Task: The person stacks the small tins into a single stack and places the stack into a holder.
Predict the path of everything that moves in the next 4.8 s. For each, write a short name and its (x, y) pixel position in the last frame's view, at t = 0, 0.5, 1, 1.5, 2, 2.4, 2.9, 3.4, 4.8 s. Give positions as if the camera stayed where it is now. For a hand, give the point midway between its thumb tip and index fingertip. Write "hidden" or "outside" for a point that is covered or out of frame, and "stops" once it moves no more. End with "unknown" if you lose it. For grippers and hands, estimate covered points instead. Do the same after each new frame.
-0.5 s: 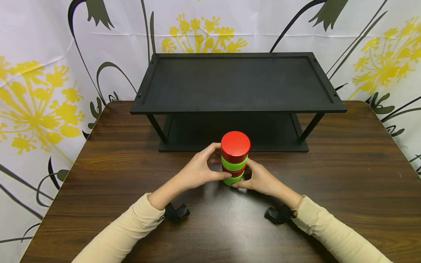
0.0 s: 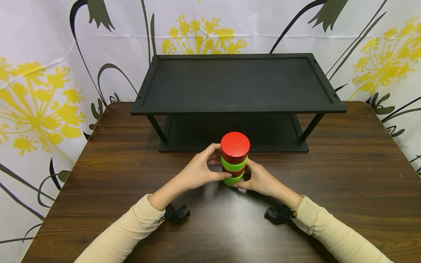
stack of red and green tins: (234, 163) (232, 161) (231, 153) (234, 142) (237, 127) (238, 116) (235, 102) (235, 86) (227, 55)
left hand: (221, 162) (219, 161) (218, 154) (220, 142) (222, 127) (222, 116) (219, 104) (218, 88) (212, 57)
right hand: (225, 173) (224, 172) (224, 168) (226, 160) (227, 151) (228, 145) (226, 137) (226, 123) (220, 94)

